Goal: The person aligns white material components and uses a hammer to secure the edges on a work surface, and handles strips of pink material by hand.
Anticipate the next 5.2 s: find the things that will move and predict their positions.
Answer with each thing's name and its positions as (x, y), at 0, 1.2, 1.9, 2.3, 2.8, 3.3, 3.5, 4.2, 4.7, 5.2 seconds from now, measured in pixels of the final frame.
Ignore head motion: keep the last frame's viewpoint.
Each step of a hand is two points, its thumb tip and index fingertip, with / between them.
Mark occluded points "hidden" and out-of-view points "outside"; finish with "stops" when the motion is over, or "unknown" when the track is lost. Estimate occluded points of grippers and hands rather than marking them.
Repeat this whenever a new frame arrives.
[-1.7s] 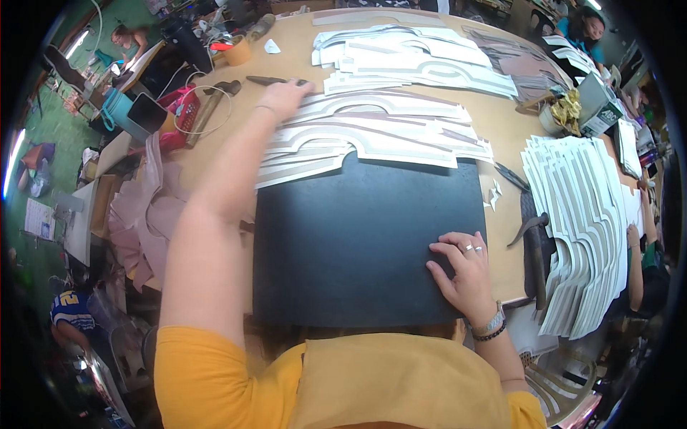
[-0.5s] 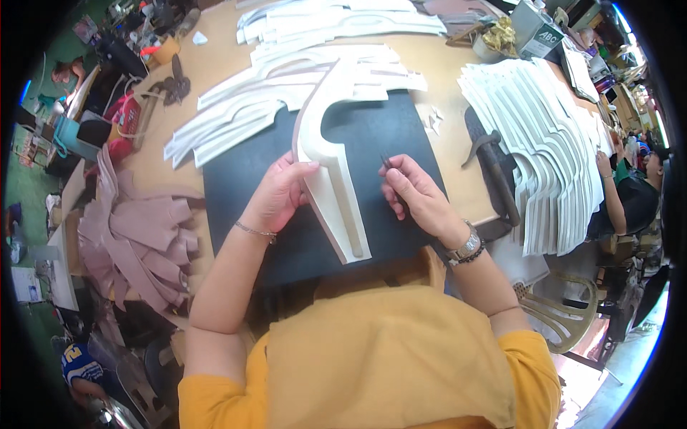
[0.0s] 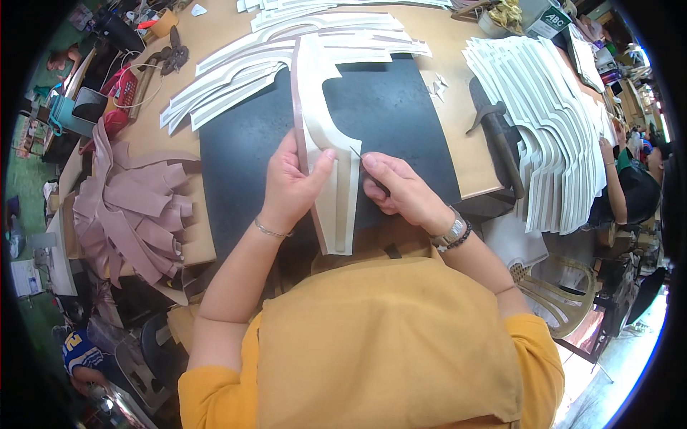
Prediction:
curved white strip with pink backing: (313, 120) (289, 152) (326, 179) (331, 182) (339, 186) (296, 125) (318, 135) (328, 147) stops
black thread snips: (368, 168) (388, 152) (351, 151) (348, 142) (356, 142) (385, 133) (454, 121) (350, 177) stops
left hand: (330, 153)/(327, 132) (264, 120)/(285, 105) (313, 139)/(305, 117) (318, 140)/(310, 119) (329, 147)/(323, 124) (299, 133)/(299, 117) (309, 146)/(308, 113) (318, 167)/(320, 138) (321, 168)/(324, 141) (323, 170)/(325, 143)
right hand: (368, 157)/(354, 178) (367, 169)/(376, 166) (353, 138)/(344, 164) (353, 128)/(336, 156) (365, 127)/(345, 151) (387, 95)/(360, 110) (458, 90)/(434, 89) (351, 175)/(354, 199) (358, 171)/(362, 195) (356, 169)/(360, 193)

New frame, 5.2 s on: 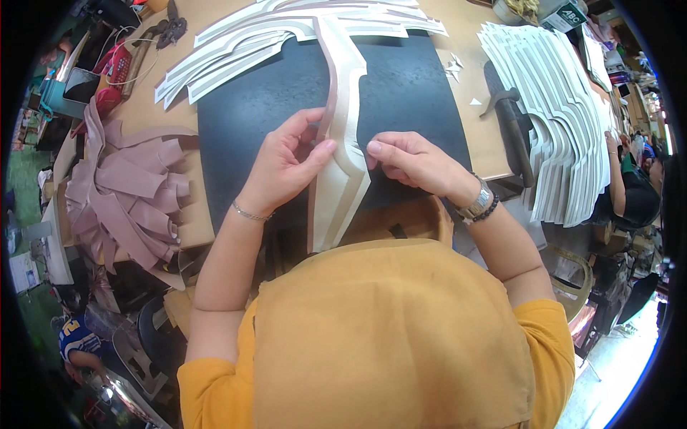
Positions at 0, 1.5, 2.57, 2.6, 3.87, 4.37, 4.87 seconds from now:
curved white strip with pink backing: (341, 118) (300, 175) (302, 179) (301, 178) (311, 131) (311, 131) (297, 131)
black thread snips: (369, 152) (379, 133) (364, 124) (364, 124) (479, 51) stops
left hand: (333, 145)/(335, 116) (310, 136)/(314, 90) (318, 140)/(322, 94) (317, 139)/(321, 93) (384, 282)/(398, 252) unknown
right hand: (370, 145)/(372, 171) (370, 119)/(369, 149) stops

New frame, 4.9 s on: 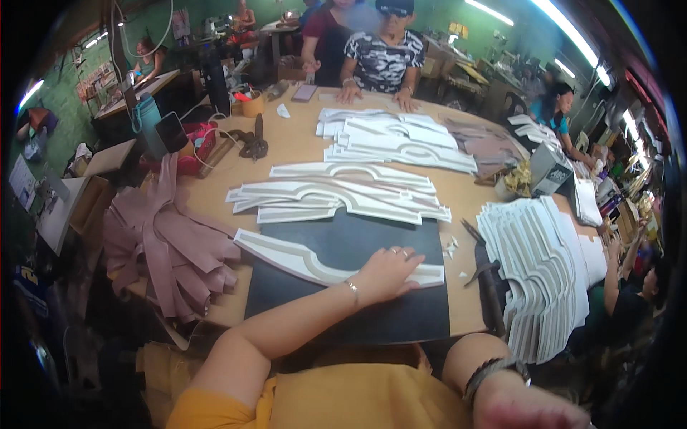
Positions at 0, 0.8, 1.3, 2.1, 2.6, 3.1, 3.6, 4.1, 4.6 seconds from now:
curved white strip with pink backing: (331, 276) (355, 296) (357, 295) (350, 295) (362, 292) (348, 290) (346, 289) (354, 285) (353, 282)
dark cobbler's hammer: (491, 292) (491, 292) (495, 286) (431, 264) (425, 268) (403, 260) (418, 274) (415, 276) (404, 271)
left hand: (415, 286)/(419, 260) (404, 275)/(407, 270) (394, 274)/(402, 271) (374, 270)/(376, 268) (375, 275)/(376, 270) (363, 290)/(354, 279) (368, 286)/(358, 276) (375, 277)/(371, 268) (378, 278)/(377, 273)

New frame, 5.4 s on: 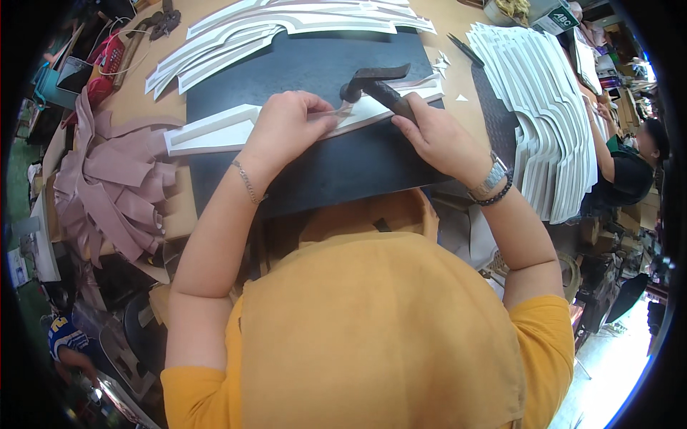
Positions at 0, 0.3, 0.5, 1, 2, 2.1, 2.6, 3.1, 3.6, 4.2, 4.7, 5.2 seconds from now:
dark cobbler's hammer: (386, 95) (387, 90) (378, 98) (380, 100) (374, 104) (381, 104) (371, 100) (367, 101) (361, 111) (356, 117) (355, 105) (352, 123)
left hand: (331, 121)/(327, 111) (332, 121)/(328, 118) (332, 123)/(326, 119) (320, 128)/(317, 121) (326, 129)/(322, 126) (331, 127)/(327, 124) (321, 134)/(317, 132) (317, 142)/(312, 134) (308, 150)/(300, 143) (309, 152)/(301, 140) (302, 158)/(293, 156) (311, 154)/(300, 142)
right hand: (396, 119)/(412, 115) (396, 114)/(411, 109) (393, 122)/(411, 114) (395, 126)/(412, 120) (394, 132)/(410, 123) (400, 131)/(415, 122) (390, 124)/(407, 115) (380, 130)/(399, 122) (380, 136)/(398, 128) (376, 142)/(395, 133) (372, 134)/(390, 122) (372, 150)/(391, 140)

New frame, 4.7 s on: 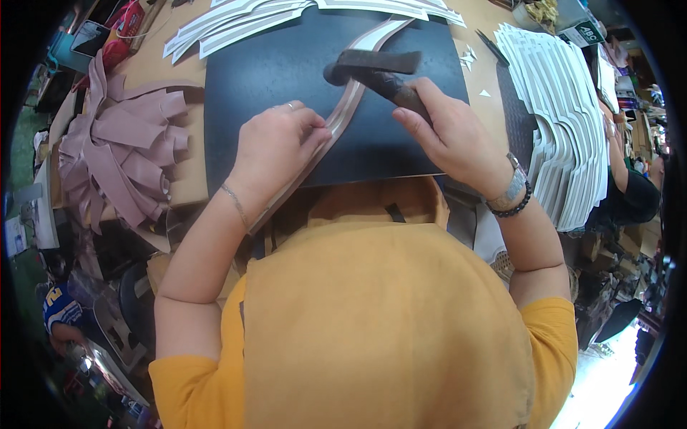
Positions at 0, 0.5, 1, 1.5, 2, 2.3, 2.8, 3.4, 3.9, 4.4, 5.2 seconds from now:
curved white strip with pink backing: (346, 107) (346, 113) (350, 106) (350, 106) (349, 107) (360, 95) (360, 93) (357, 92) (357, 90) (389, 82) (409, 89)
dark cobbler's hammer: (384, 84) (377, 103) (377, 103) (378, 102) (360, 111) (384, 104) (387, 103) (377, 104) (363, 104) (387, 101) (400, 104)
left hand: (322, 132)/(313, 130) (332, 130)/(322, 117) (319, 132)/(314, 119) (313, 135)/(313, 128) (317, 134)/(314, 129) (337, 121)/(329, 113) (326, 126)/(323, 113) (321, 126)/(317, 121) (318, 153)/(301, 141) (330, 121)/(324, 112) (337, 113)/(344, 103)
right hand: (399, 114)/(417, 105) (395, 131)/(416, 124) (395, 131)/(415, 124) (395, 131)/(414, 124) (385, 139)/(405, 128) (402, 132)/(424, 126) (403, 132)/(424, 125) (399, 132)/(417, 123) (388, 133)/(403, 122) (406, 131)/(423, 125) (414, 134)/(432, 133)

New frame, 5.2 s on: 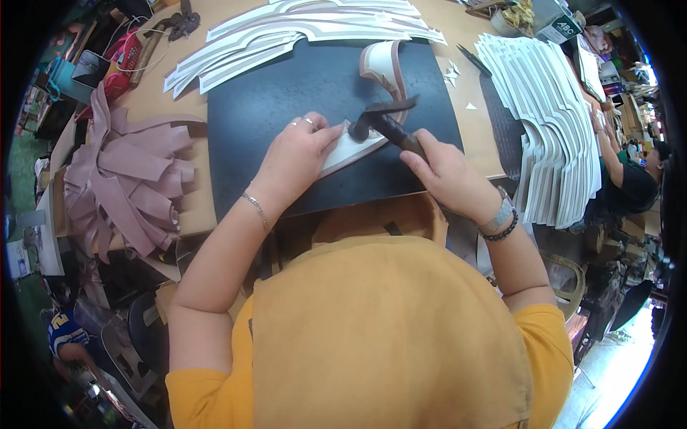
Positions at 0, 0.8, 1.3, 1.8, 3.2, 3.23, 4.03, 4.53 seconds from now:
curved white strip with pink backing: (397, 112) (396, 120) (399, 128) (395, 138) (104, 168) (101, 169) (111, 148) (101, 180)
dark cobbler's hammer: (390, 128) (366, 115) (337, 132) (321, 153) (501, 130) stops
left hand: (332, 141)/(338, 130) (305, 162)/(312, 147) (281, 179)/(287, 168) (265, 185)/(267, 175) (112, 166)/(94, 169) (114, 165)/(95, 168) (99, 142)/(97, 142) (122, 191)/(106, 191)
right hand: (405, 154)/(422, 151) (382, 142)/(398, 135) (364, 157)/(380, 148) (342, 175)/(358, 161) (413, 125)/(416, 111) (415, 125)/(417, 111) (412, 123)/(414, 109) (363, 112)/(362, 93)

